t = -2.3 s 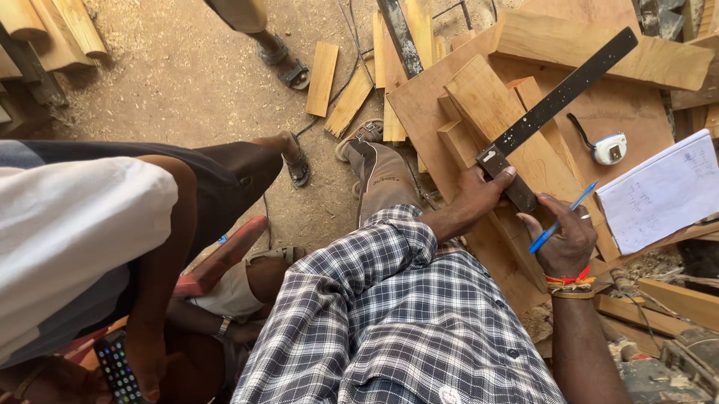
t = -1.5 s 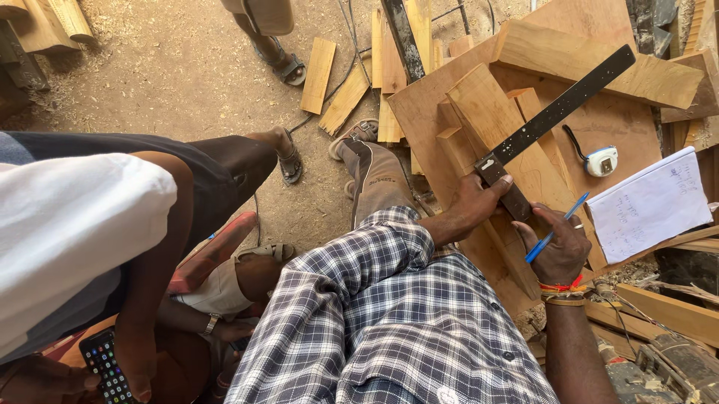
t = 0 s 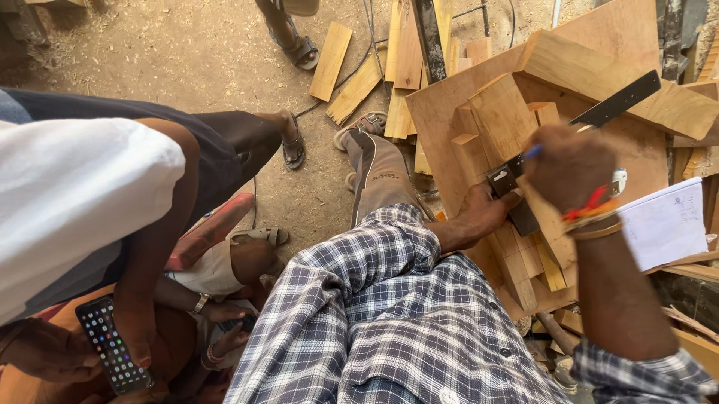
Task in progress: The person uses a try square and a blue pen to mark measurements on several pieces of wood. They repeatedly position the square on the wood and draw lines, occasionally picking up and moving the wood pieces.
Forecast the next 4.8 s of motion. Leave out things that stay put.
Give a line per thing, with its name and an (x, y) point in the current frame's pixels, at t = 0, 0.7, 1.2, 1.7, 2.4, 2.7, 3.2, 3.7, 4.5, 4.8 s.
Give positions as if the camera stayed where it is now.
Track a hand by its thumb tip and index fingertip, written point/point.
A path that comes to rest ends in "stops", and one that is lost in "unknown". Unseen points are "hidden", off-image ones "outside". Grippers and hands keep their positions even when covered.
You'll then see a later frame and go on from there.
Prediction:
black try square: (519, 166) (542, 116) (539, 115) (541, 114) (549, 110) (536, 119) (552, 118) (548, 124) (510, 73) (528, 98)
blue pen: (535, 150) (539, 205) (533, 212) (586, 177) (519, 131) (593, 90) (555, 150) (547, 162) (564, 284) (558, 310)
wide light wooden plank: (519, 146) (519, 146) (519, 146) (519, 146) (519, 146) (519, 146) (519, 146) (519, 146) (540, 212) (544, 235)
left hand: (516, 194)/(512, 200) (506, 168)/(502, 171) (503, 166)/(499, 173) (507, 167)/(502, 173) (511, 169)/(504, 177) (508, 168)/(503, 170) (512, 176)/(504, 179) (510, 180)/(505, 184) (478, 95)/(468, 96) (492, 112)/(487, 114)
right hand: (534, 141)/(541, 150) (503, 214)/(524, 187) (500, 216)/(519, 193) (571, 159)/(559, 148) (498, 131)/(505, 133) (563, 89)/(564, 100) (530, 131)/(530, 130) (517, 148)/(512, 142) (583, 268)/(589, 259) (585, 289)/(590, 281)

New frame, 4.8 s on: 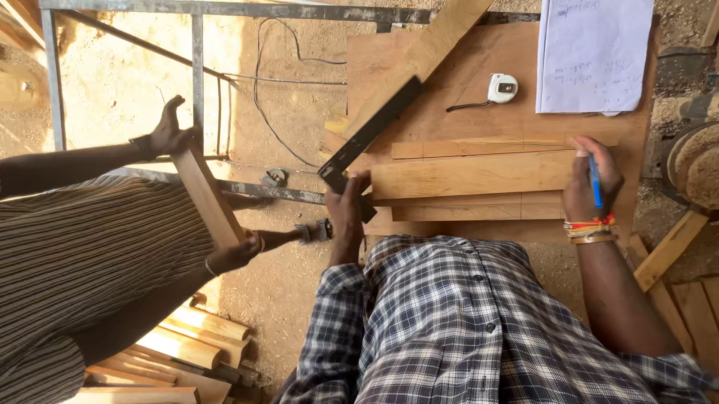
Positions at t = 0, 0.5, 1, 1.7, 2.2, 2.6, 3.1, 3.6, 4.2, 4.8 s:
black try square: (362, 138) (394, 101) (408, 102) (374, 80) stops
blue pen: (594, 182) (527, 198) (514, 208) (510, 203) (511, 198) (518, 190) (511, 190) (500, 188) (502, 182) (507, 181)
wide light wooden plank: (477, 175) (490, 182) (482, 188) (494, 178) (493, 173) (495, 167) (492, 165) (487, 157) stops
left hand: (354, 173)/(359, 171) (364, 117)/(359, 137) (383, 120)/(357, 132) (444, 205)/(438, 163) (442, 204)/(435, 161) (445, 201)/(437, 159) (441, 192)/(436, 149) (432, 184)/(435, 141) stops
right hand: (582, 145)/(580, 134) (496, 180)/(498, 173) (487, 190)/(487, 183) (483, 185)/(483, 179) (484, 181)/(482, 176) (489, 174)/(487, 170) (482, 170)/(484, 165) (478, 169)/(477, 163) (478, 162)/(477, 155) (482, 160)/(482, 156)

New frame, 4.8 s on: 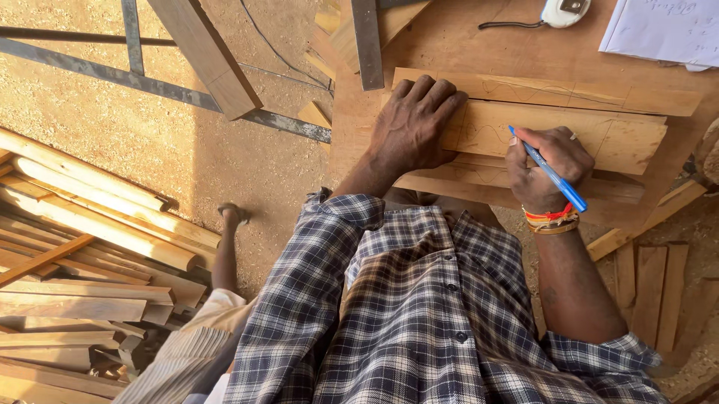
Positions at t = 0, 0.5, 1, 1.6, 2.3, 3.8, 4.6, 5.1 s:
blue pen: (547, 168) (549, 169) (548, 168) (553, 169) (558, 175) (567, 165) (563, 162) (576, 162)
right hand: (520, 134)/(522, 130) (520, 138)/(520, 132) (523, 140)/(523, 132) (527, 141)/(525, 136) (528, 144)/(527, 136) (538, 136)/(536, 129) (539, 137)/(536, 127) (548, 134)/(544, 124)

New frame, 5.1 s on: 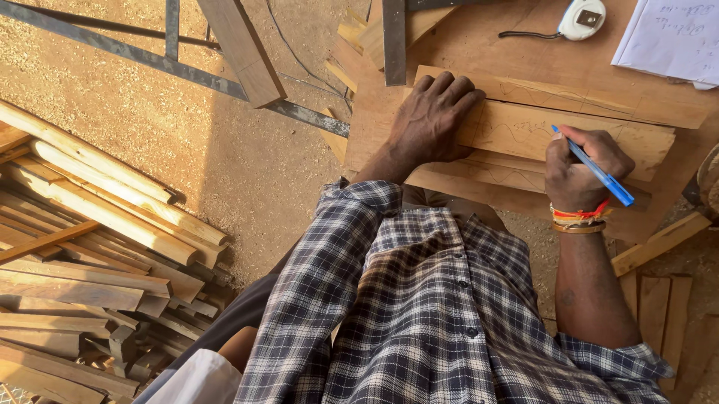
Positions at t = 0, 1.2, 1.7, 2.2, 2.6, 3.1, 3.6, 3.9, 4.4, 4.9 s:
blue pen: (592, 165) (584, 171) (586, 171) (584, 174) (649, 211) (604, 197) (578, 215) (583, 242) (605, 232) hidden
wide light wooden plank: (546, 132) (540, 135) (539, 139) (539, 142) (533, 145) (509, 172) (489, 186) stops
brown wooden plank: (242, 47) (242, 47) (242, 47) (242, 47) (242, 47) (242, 47) (242, 47) (224, 82) (188, 104) (216, 126)
left hand: (466, 151)/(478, 94) (463, 151)/(477, 97) (463, 156)/(475, 103) (463, 157)/(475, 106) (460, 156)/(471, 104) (463, 189)/(465, 137) (434, 169)/(419, 128) (277, 123)/(227, 118) (244, 131)/(213, 135) (267, 151)/(238, 159)
right hand: (566, 138)/(562, 127) (562, 146)/(558, 135) (561, 148)/(557, 138) (561, 154)/(556, 144) (660, 171)/(656, 157) (602, 163)/(597, 154) (563, 164)/(559, 144) (507, 147)/(485, 180) (545, 143)/(532, 154) unknown

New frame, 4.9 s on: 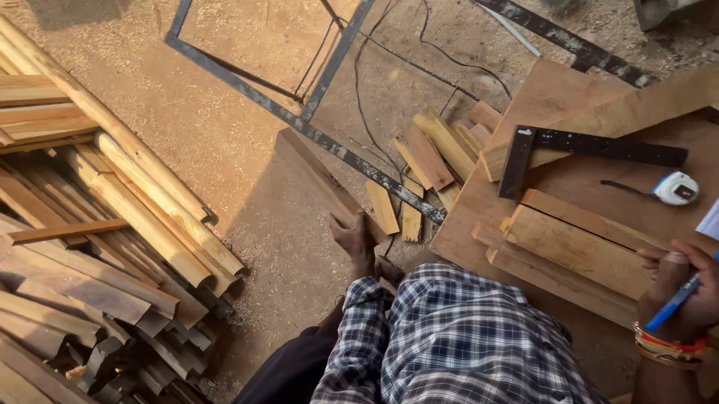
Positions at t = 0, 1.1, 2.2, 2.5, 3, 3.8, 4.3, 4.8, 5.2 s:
black try square: (579, 143) (579, 143) (579, 143) (579, 143) (579, 143) (562, 153) (566, 177) (546, 168) (554, 162)
blue pen: hidden outside outside outside (632, 230) (682, 274) outside (688, 243) outside
wide light wooden plank: (586, 254) outside (699, 207) (595, 104) (651, 79) outside stops
brown wooden plank: (326, 185) outside hidden hidden hidden hidden hidden hidden hidden
long reddish wooden plank: (601, 227) (601, 227) (601, 227) (601, 227) (601, 227) (601, 227) (601, 227) (602, 217) (613, 216)
angle-cut wooden plank: (601, 121) (601, 121) (601, 121) (601, 121) (601, 121) (601, 121) (629, 156) (658, 149) (658, 149)
left hand: (361, 213)/(329, 214) (653, 253)/(667, 200) (595, 224)/(585, 173) (528, 133)/(505, 95) (573, 109)/(552, 80) (531, 161)/(533, 122) (545, 174)/(536, 155) (496, 175)/(473, 183) (485, 167)/(469, 176)

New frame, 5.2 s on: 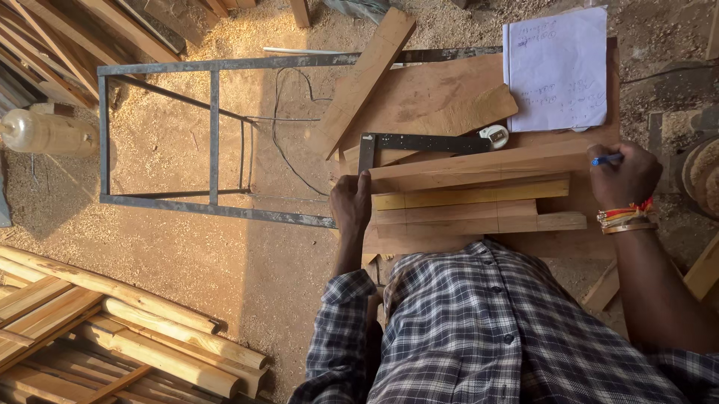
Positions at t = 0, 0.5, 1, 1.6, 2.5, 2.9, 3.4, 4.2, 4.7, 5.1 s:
black try square: (411, 143) (422, 123) (421, 131) (498, 123) (514, 129) (513, 126) (512, 125) (512, 126) (505, 133) (429, 161)
blue pen: (606, 160) (621, 182) (643, 187) (660, 191) (674, 195) (678, 187) (576, 162) (547, 131) (594, 194) (563, 173)
long reddish wooden plank: (485, 164) (492, 172) (508, 167) (505, 161) stops
left hand: (365, 169)/(363, 180) (373, 161)/(353, 153) (377, 156)/(367, 154) (476, 203)/(465, 179) (488, 206)/(484, 184) (490, 205)/(485, 186) (490, 204)/(488, 183) (490, 207)/(486, 188) (487, 209)/(479, 189) (468, 210)/(472, 207)
right hand: (596, 149)/(603, 160) (621, 167)/(621, 165) (636, 159)/(636, 160) (654, 157)/(649, 159) (665, 158)/(657, 160) (650, 152)/(625, 149) (556, 149)/(549, 144) (528, 134)/(526, 132) (560, 181)/(554, 179) (525, 176)/(527, 164)

